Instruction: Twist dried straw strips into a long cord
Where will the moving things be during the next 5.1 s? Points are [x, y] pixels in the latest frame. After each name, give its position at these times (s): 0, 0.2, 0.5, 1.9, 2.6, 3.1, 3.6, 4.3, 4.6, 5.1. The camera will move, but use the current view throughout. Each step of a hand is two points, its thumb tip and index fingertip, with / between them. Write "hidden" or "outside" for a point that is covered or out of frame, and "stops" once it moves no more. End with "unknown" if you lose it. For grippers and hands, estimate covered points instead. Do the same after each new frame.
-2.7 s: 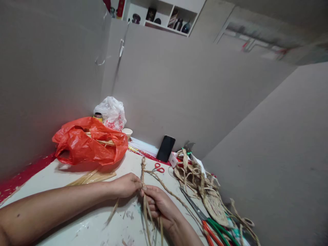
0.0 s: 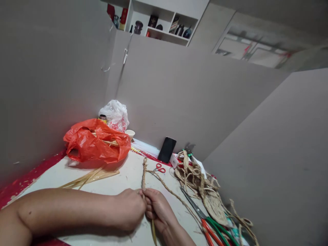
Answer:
wide dried straw strip: hidden hidden hidden hidden hidden hidden [103, 188] [120, 210] [105, 196] [103, 197]
left hand: [140, 219]/[140, 215] [142, 206]/[137, 211] [108, 164]/[106, 165] [101, 181]/[101, 182] [119, 167]/[117, 171] [122, 166]/[121, 168] [124, 166]/[120, 164] [129, 177]/[127, 174] [130, 180]/[131, 176] [123, 179]/[123, 180]
right hand: [141, 190]/[147, 198] [143, 190]/[145, 195] [144, 188]/[145, 195] [141, 191]/[146, 197] [148, 186]/[148, 191] [148, 188]/[150, 191] [146, 186]/[148, 193] [145, 188]/[149, 194] [147, 190]/[152, 194] [147, 188]/[152, 193]

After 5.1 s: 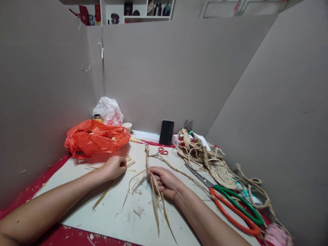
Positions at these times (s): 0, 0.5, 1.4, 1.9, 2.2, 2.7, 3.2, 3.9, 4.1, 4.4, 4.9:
wide dried straw strip: [109, 187] [122, 199] [139, 190] [133, 184] [132, 191] [128, 200] [138, 194] [137, 194] [136, 196] [137, 192] [132, 186]
left hand: [125, 168]/[125, 169] [136, 172]/[135, 168] [134, 172]/[133, 172] [148, 167]/[144, 166] [147, 167]/[142, 166] [146, 171]/[142, 171] [147, 166]/[143, 165] [94, 133]/[95, 126] [123, 159]/[120, 162] [149, 167]/[145, 172] [144, 161]/[140, 164]

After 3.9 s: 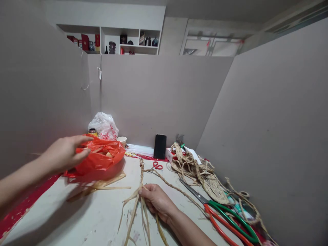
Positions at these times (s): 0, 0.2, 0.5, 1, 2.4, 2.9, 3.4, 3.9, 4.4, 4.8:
wide dried straw strip: [133, 216] [131, 217] [132, 213] [127, 206] hidden hidden hidden hidden hidden hidden
left hand: [92, 150]/[93, 142] [119, 176]/[116, 179] [145, 184]/[141, 189] [139, 177]/[136, 181] [143, 182]/[142, 182] [141, 179]/[142, 181] [143, 179]/[141, 183] [142, 184]/[143, 185] [141, 186]/[139, 191] [142, 186]/[139, 194]
right hand: [139, 190]/[146, 195] [138, 190]/[146, 196] [137, 188]/[144, 195] [141, 187]/[144, 192] [144, 186]/[143, 190] [143, 185]/[142, 189] [144, 185]/[142, 189] [145, 186]/[149, 190] [143, 187]/[147, 191] [142, 188]/[145, 193]

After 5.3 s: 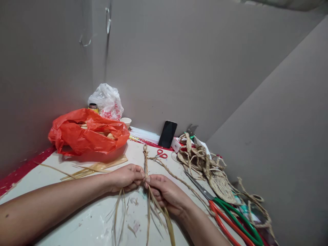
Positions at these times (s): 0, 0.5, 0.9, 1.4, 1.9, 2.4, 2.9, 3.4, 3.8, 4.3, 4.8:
left hand: [150, 176]/[144, 179] [151, 179]/[144, 183] [148, 180]/[144, 185] [144, 182]/[144, 186] [147, 179]/[145, 184] [148, 179]/[142, 181] [148, 178]/[144, 185] [145, 179]/[144, 188] [143, 182]/[144, 187] [143, 170]/[142, 176] [148, 178]/[144, 187]
right hand: [145, 178]/[149, 186] [148, 182]/[148, 189] [150, 184]/[151, 192] [140, 187]/[138, 198] [136, 206]/[135, 205] [142, 174]/[142, 186] [145, 176]/[150, 191] [144, 176]/[145, 186] [142, 177]/[148, 186] [144, 182]/[148, 186] [145, 183]/[148, 188]

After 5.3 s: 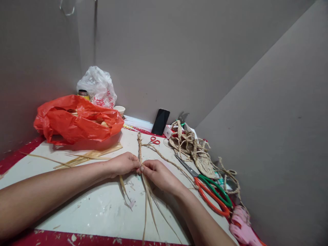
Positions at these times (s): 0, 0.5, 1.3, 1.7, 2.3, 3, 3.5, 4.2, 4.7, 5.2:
left hand: [143, 166]/[139, 173] [143, 166]/[140, 174] [146, 165]/[142, 170] [145, 167]/[140, 173] [139, 168]/[133, 172] [147, 174]/[146, 178] [140, 165]/[139, 173] [142, 168]/[138, 174] [144, 169]/[138, 172] [144, 169]/[136, 172]
right hand: [140, 168]/[144, 176] [141, 167]/[143, 177] [149, 160]/[150, 169] [140, 163]/[143, 174] [139, 164]/[143, 173] [141, 165]/[145, 171] [141, 166]/[143, 172] [146, 172]/[149, 182] [138, 186]/[141, 197] [139, 162]/[141, 175]

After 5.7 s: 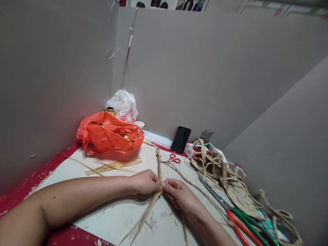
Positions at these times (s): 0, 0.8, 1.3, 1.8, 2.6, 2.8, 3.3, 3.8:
thin dried straw strip: [83, 165] hidden hidden [108, 171] [114, 175] [114, 170] [119, 184] [116, 177]
left hand: [163, 190]/[157, 191] [144, 175]/[143, 180] [100, 181]/[100, 181] [127, 174]/[129, 175] [141, 181]/[138, 179] [148, 170]/[141, 168] [157, 179]/[147, 171] [154, 173]/[145, 173]

